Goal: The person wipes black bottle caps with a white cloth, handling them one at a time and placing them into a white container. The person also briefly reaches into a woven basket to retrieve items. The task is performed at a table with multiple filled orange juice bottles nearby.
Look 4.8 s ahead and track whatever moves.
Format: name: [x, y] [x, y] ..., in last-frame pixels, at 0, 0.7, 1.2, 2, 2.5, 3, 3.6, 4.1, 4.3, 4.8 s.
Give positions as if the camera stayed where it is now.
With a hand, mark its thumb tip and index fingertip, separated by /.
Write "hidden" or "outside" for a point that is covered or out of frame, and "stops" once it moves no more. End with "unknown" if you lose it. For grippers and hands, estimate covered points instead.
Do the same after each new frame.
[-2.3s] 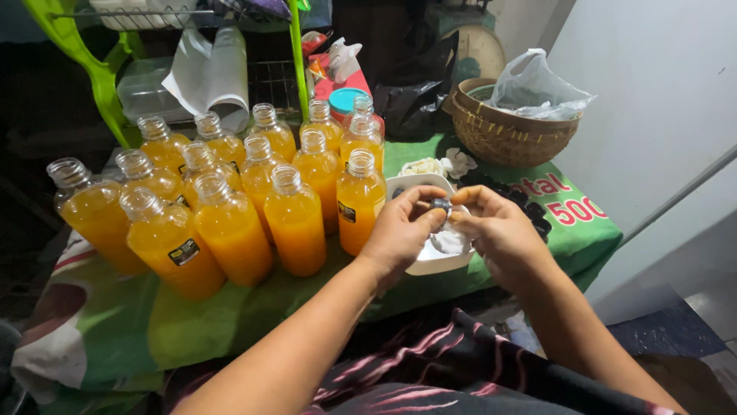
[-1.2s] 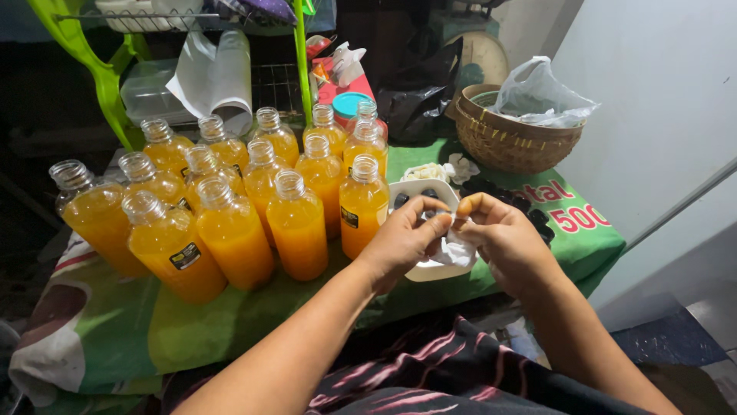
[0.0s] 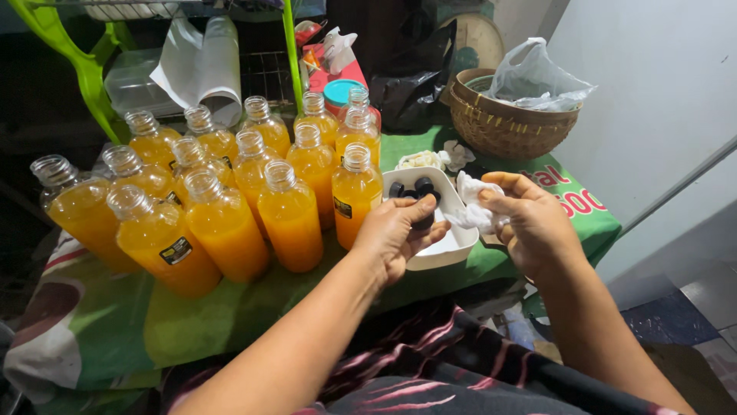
white cloth: [476, 207] [442, 210] [450, 210] [489, 231] [493, 228] [496, 225] hidden hidden hidden [450, 237]
black bottle cap: [421, 217] [426, 213] [435, 209] [470, 201] hidden hidden hidden hidden hidden hidden
black bottle cap: hidden [401, 207] [401, 207] [401, 207] [401, 207] [401, 207] [401, 207] [406, 208] [412, 208] [436, 205]
left hand: [430, 200]/[426, 202] [419, 204]/[429, 202] [423, 201]/[427, 202] [438, 218]/[439, 219] [442, 244]/[437, 234] [440, 246]/[436, 235] [428, 237]/[422, 227] [423, 231]/[421, 225] [425, 227]/[418, 220] [430, 202]/[428, 194]
right hand: [486, 197]/[485, 182] [448, 215]/[439, 197] [454, 205]/[448, 188] [483, 205]/[476, 204] [512, 210]/[510, 203] [493, 204]/[482, 196] [405, 210]/[404, 199] [421, 224]/[416, 213] [418, 225]/[416, 212] [443, 215]/[434, 213]

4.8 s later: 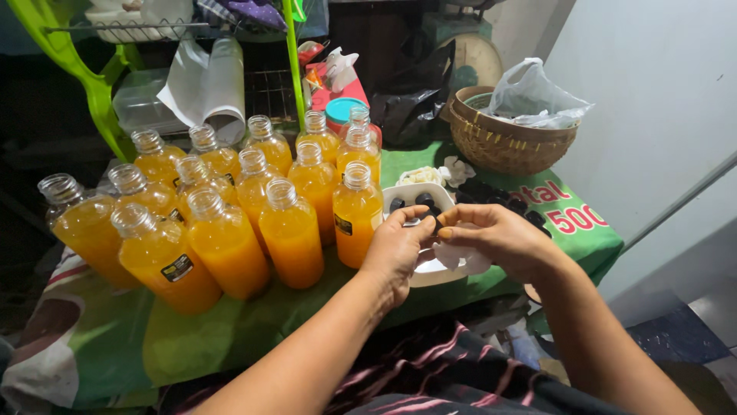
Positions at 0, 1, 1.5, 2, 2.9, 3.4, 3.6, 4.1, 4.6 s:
white cloth: [451, 254] [458, 241] [467, 243] [461, 243] [454, 221] [449, 227] [452, 222] [465, 243] [526, 215]
left hand: [431, 219]/[429, 210] [442, 218]/[447, 210] [445, 228]/[454, 210] [443, 224]/[449, 218] [432, 211]/[439, 209] [428, 217]/[436, 219] [430, 216]/[434, 224] [428, 209]/[437, 207] [437, 231]/[439, 235]
right hand: [443, 232]/[435, 230] [458, 226]/[452, 206] [467, 225]/[461, 207] [456, 229]/[455, 213] [452, 225]/[447, 210] [447, 230]/[442, 216] [451, 229]/[444, 213] [466, 217]/[451, 215] [521, 219]/[523, 212]

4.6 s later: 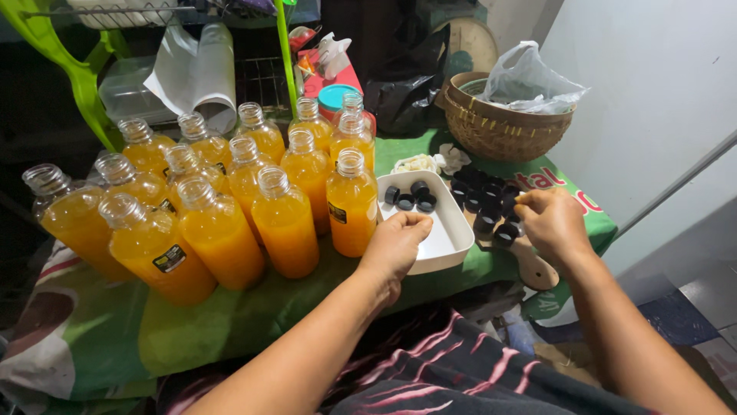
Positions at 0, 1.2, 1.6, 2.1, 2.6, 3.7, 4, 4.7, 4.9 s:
white cloth: [522, 204] hidden hidden [448, 232] [453, 239] [479, 213] [434, 224] [447, 231] [449, 239]
black bottle cap: [426, 203] [421, 206] [409, 220] [428, 220] [435, 213] [419, 219] [418, 228] [429, 232] [431, 226]
left hand: [432, 222]/[434, 225] [424, 228]/[425, 230] [417, 218]/[414, 212] [429, 206]/[435, 212] [441, 219]/[443, 205] [415, 200]/[423, 212] [415, 205]/[435, 212] [418, 215]/[430, 220] [418, 207]/[433, 213]
right hand: [517, 209]/[519, 201] [427, 207]/[427, 209] [419, 230]/[419, 234] [446, 222]/[440, 202] [450, 222]/[445, 203] [470, 205]/[471, 189] [433, 232]/[428, 217] [439, 220]/[435, 210] [451, 219]/[443, 212]

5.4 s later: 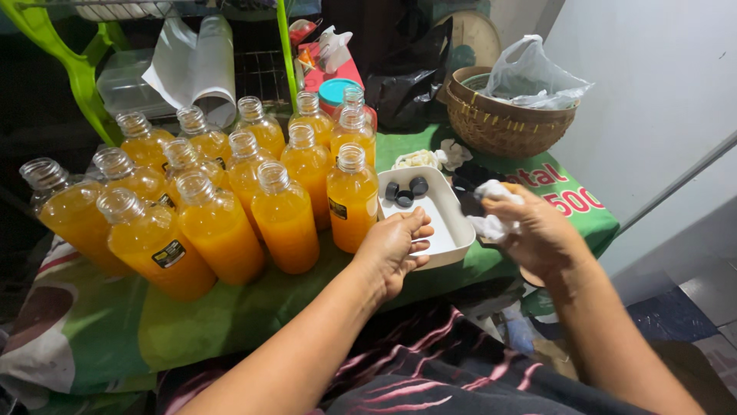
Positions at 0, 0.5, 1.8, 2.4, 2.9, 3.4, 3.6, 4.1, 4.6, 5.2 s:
white cloth: [493, 211] [534, 203] hidden [436, 221] [446, 202] [427, 228] [431, 224] [455, 211] [452, 219] [450, 224]
black bottle cap: [404, 198] [404, 198] [408, 196] [413, 215] [418, 232] [425, 218] [428, 211] [438, 190] [435, 197] [433, 201]
left hand: [420, 211]/[428, 223] [416, 216]/[422, 224] [409, 215]/[414, 226] [412, 207]/[418, 204] [414, 216]/[424, 211] [415, 217]/[416, 208] [421, 208]/[429, 209] [445, 196]/[444, 177] [444, 203]/[446, 188] [441, 210]/[444, 193]
right hand: [494, 207]/[488, 191] [528, 203]/[534, 190] [411, 217]/[403, 210] [433, 226]/[417, 218] [456, 195]/[446, 194] [425, 220]/[420, 213] [432, 211]/[415, 219] [454, 200]/[439, 190] [447, 202]/[431, 199] [445, 208]/[429, 206]

